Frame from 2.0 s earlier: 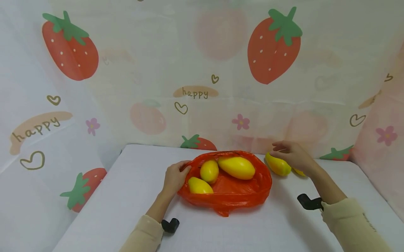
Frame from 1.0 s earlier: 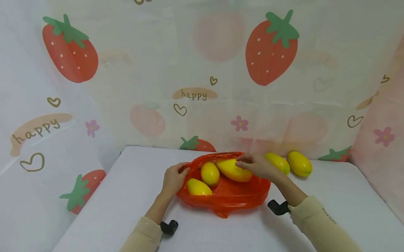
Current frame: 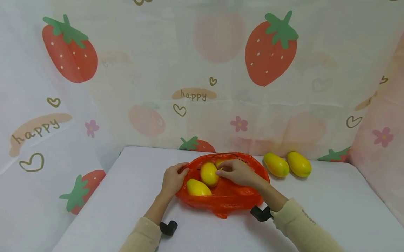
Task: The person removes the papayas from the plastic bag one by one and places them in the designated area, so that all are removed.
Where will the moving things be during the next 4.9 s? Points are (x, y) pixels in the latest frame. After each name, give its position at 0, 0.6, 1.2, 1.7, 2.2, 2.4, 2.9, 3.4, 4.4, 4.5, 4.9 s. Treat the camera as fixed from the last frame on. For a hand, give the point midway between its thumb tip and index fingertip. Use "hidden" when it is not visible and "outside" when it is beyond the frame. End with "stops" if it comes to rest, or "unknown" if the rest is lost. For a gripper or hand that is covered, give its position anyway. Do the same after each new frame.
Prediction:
small yellow papaya: (198, 190) (198, 190) (198, 190) (197, 188) (197, 189) (197, 189) (198, 188) (200, 187) (207, 183) (208, 181) (212, 177)
right hand: (213, 168) (203, 175) (196, 181) (194, 186) (194, 188) (195, 188) (196, 186) (198, 183) (204, 176) (205, 175) (208, 169)

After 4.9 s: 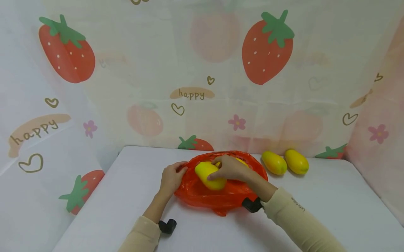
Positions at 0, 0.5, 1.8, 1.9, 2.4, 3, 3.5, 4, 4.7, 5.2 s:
small yellow papaya: (210, 176) (215, 166) (227, 162) (229, 162) (231, 162) (231, 164) (241, 157) (249, 153) (260, 148) (268, 145)
right hand: (206, 168) (212, 159) (224, 156) (225, 156) (227, 156) (227, 157) (235, 151) (244, 147) (253, 143) (261, 141)

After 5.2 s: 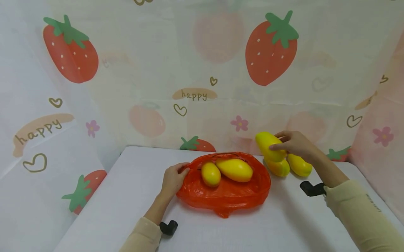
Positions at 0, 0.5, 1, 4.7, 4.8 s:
small yellow papaya: (271, 146) (282, 144) (294, 144) hidden (318, 166)
right hand: (264, 142) (275, 139) (286, 139) unknown

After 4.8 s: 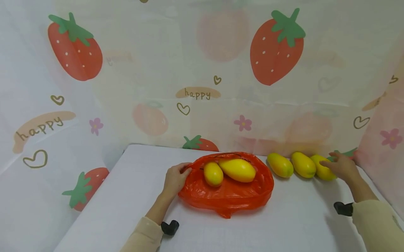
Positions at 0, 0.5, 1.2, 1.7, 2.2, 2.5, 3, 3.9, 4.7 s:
right hand: (315, 156) (303, 150) (283, 147) (268, 148) (253, 150) (244, 154) (235, 159) (231, 166) (229, 166)

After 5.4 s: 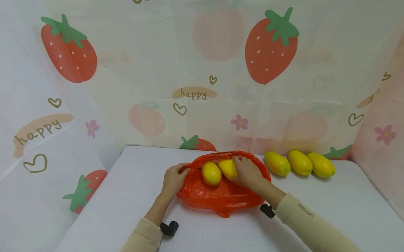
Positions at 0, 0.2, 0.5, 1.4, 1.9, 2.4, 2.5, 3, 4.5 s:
large yellow papaya: (236, 171) (236, 173) (237, 175) (239, 172) (243, 171) (246, 169) (247, 168) (249, 168) (276, 168)
right hand: (228, 166) (229, 167) (231, 168) (234, 166) (239, 165) (241, 162) (242, 162) (244, 162) (269, 162)

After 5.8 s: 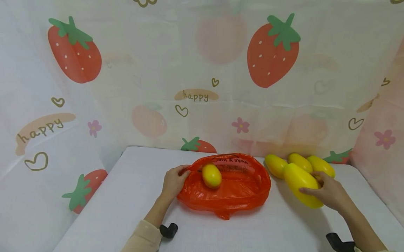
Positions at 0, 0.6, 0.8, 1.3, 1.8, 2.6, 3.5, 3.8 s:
large yellow papaya: (303, 185) (307, 190) stops
right hand: (297, 177) (300, 180) (300, 181) (300, 182) (301, 181) (298, 172) (268, 160) (261, 160)

